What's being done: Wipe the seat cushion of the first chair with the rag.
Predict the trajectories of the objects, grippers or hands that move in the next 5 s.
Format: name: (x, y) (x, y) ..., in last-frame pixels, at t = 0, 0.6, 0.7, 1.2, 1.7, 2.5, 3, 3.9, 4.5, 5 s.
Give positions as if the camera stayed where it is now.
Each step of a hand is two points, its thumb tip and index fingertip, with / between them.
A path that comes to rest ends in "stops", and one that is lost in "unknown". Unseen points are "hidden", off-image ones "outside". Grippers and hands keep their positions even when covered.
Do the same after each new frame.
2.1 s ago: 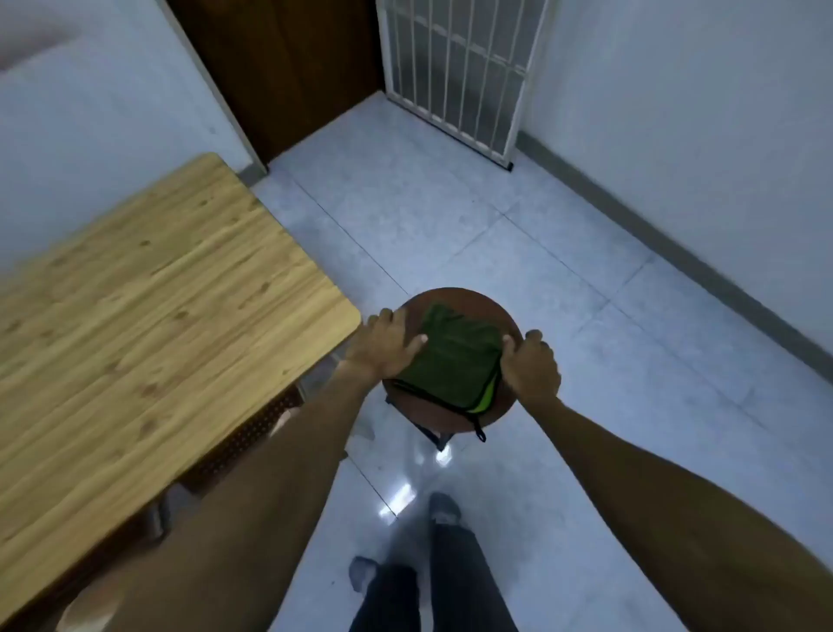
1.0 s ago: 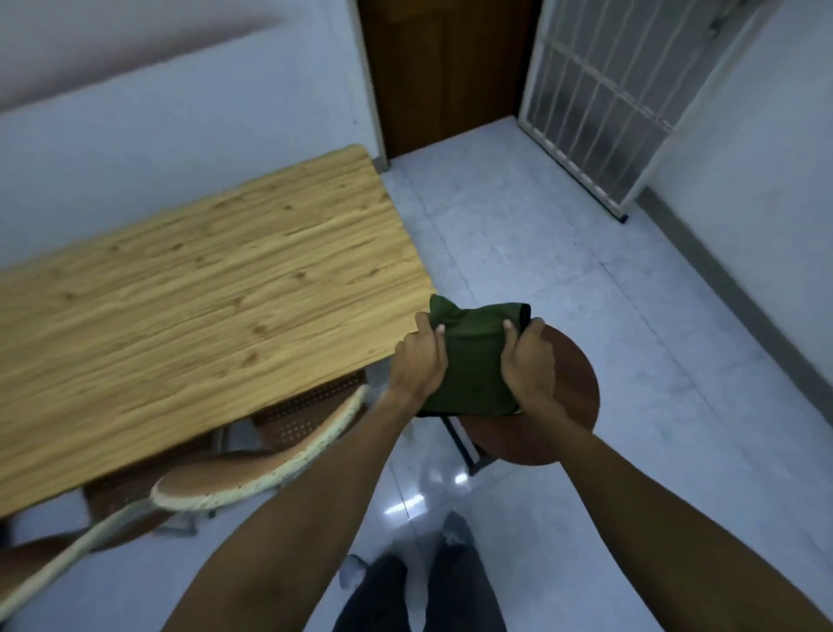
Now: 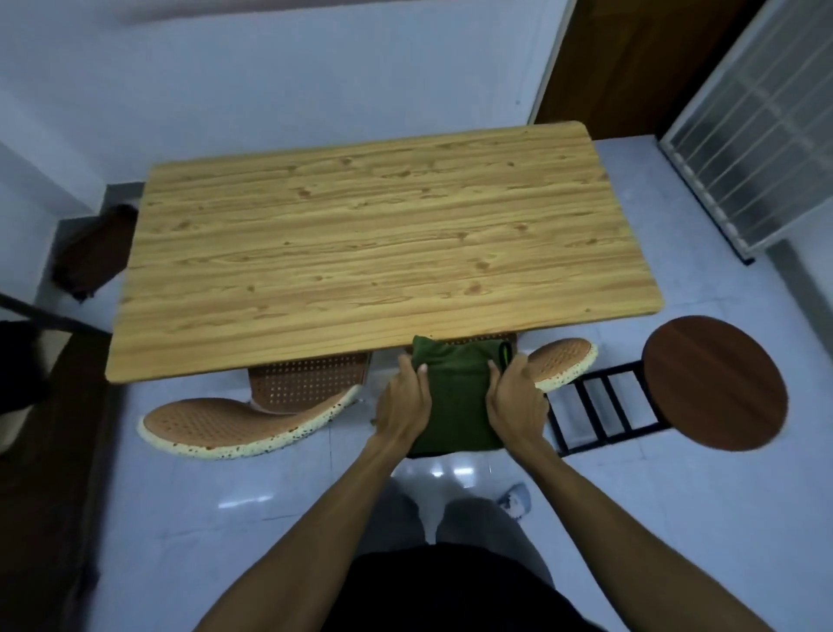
dark green rag with black trim: (459, 395) (463, 381) (461, 384) (425, 369) (439, 375) (457, 385) (419, 373) (520, 383) (565, 355) (576, 363)
left hand: (419, 362)/(417, 368) (429, 371)/(416, 374) (425, 374)/(413, 375) (387, 396)/(384, 376) (417, 406)/(409, 362) (423, 416)/(414, 365) (395, 418)/(379, 372) (452, 410)/(430, 372) (471, 389)/(429, 368) (477, 386)/(431, 375)
right hand: (493, 360)/(510, 371) (464, 411)/(456, 381) (468, 413)/(438, 388) (403, 381)/(399, 370) (440, 400)/(431, 362) (446, 416)/(424, 369) (400, 380)/(396, 349) (493, 387)/(530, 370) (557, 344)/(561, 339) (546, 353)/(551, 347)

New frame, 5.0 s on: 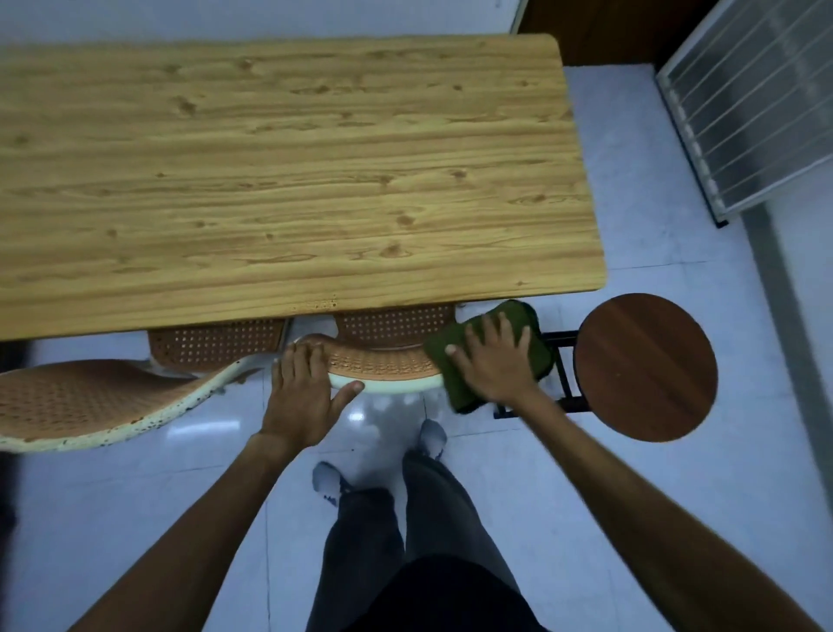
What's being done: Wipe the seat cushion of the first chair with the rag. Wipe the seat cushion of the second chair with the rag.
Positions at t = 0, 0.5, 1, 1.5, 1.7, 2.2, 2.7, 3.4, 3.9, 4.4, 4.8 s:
dark green rag with black trim: (488, 353) (490, 345) (489, 333) (356, 354) (384, 348) (417, 368) (432, 344) (413, 373) (333, 368) (75, 460) outside
left hand: (360, 380)/(320, 357) (359, 380)/(315, 351) (357, 380)/(312, 348) (356, 380)/(309, 341) (356, 380)/(310, 342) (357, 379)/(308, 344) (357, 381)/(310, 342) (374, 366)/(354, 359) (269, 361)/(278, 347) outside outside
right hand: (452, 341)/(468, 328) (478, 329)/(487, 318) (474, 340)/(470, 333) (322, 348)/(331, 343) (394, 342)/(404, 338) (383, 369)/(375, 352) (410, 344)/(425, 334) (390, 373)/(393, 337) (363, 323)/(368, 324) (135, 396)/(145, 394) (51, 424)/(53, 430)

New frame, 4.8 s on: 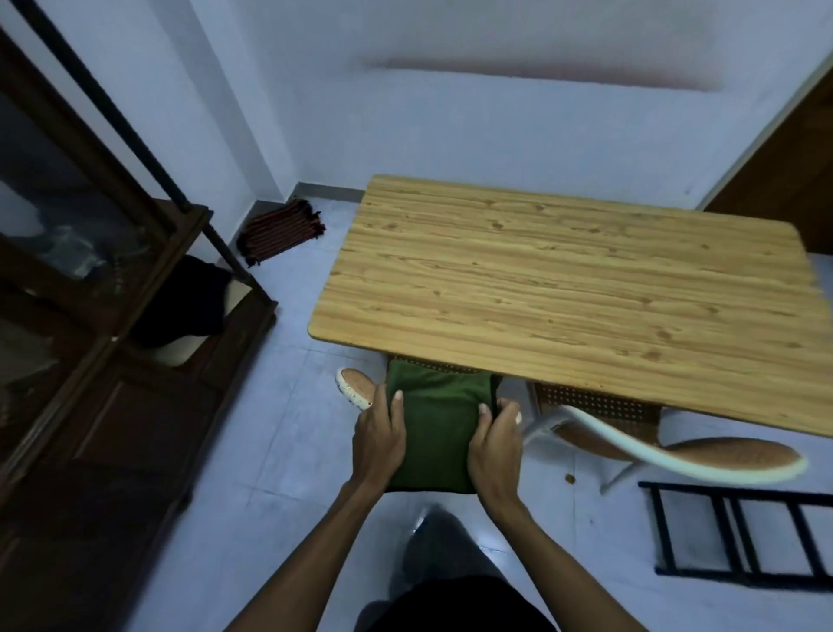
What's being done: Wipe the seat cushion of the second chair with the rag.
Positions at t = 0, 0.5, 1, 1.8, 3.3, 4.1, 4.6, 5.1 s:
dark green rag with black trim: (439, 426) (375, 409) (363, 403) (365, 401) (466, 414) (447, 414) (499, 416) (464, 413)
left hand: (397, 392)/(399, 390) (344, 377)/(342, 375) (326, 380)/(331, 360) (324, 382)/(332, 363) (371, 372)/(356, 355) (370, 380)/(363, 358) (368, 378)/(363, 361) (367, 378)/(360, 366)
right hand: (488, 405)/(489, 409) (416, 397)/(422, 403) (360, 428)/(345, 380) (366, 421)/(373, 382) (445, 409)/(490, 418) (417, 399)/(456, 412) (496, 400)/(497, 405) (428, 417)/(443, 409)

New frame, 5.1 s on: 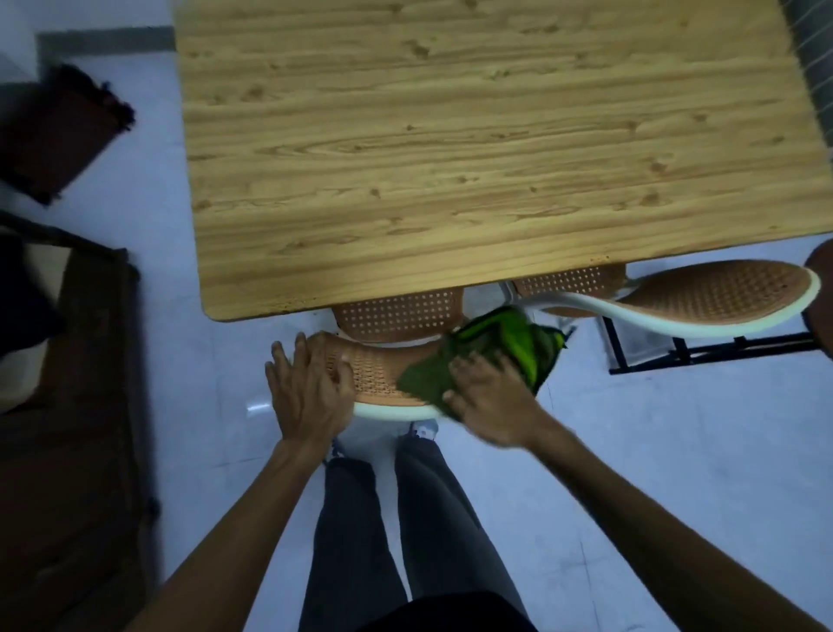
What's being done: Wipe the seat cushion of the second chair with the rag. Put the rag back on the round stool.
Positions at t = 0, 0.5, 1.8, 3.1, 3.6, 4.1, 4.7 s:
dark green rag with black trim: (484, 362) (414, 349) (449, 374) (663, 454) outside outside outside
left hand: (338, 363)/(316, 342) (336, 351)/(316, 332) (344, 352)/(325, 338) (614, 446)/(641, 415) outside outside outside
right hand: (446, 388)/(451, 360) (383, 349)/(399, 342) (457, 425)/(416, 362) (715, 475)/(683, 455) outside outside outside

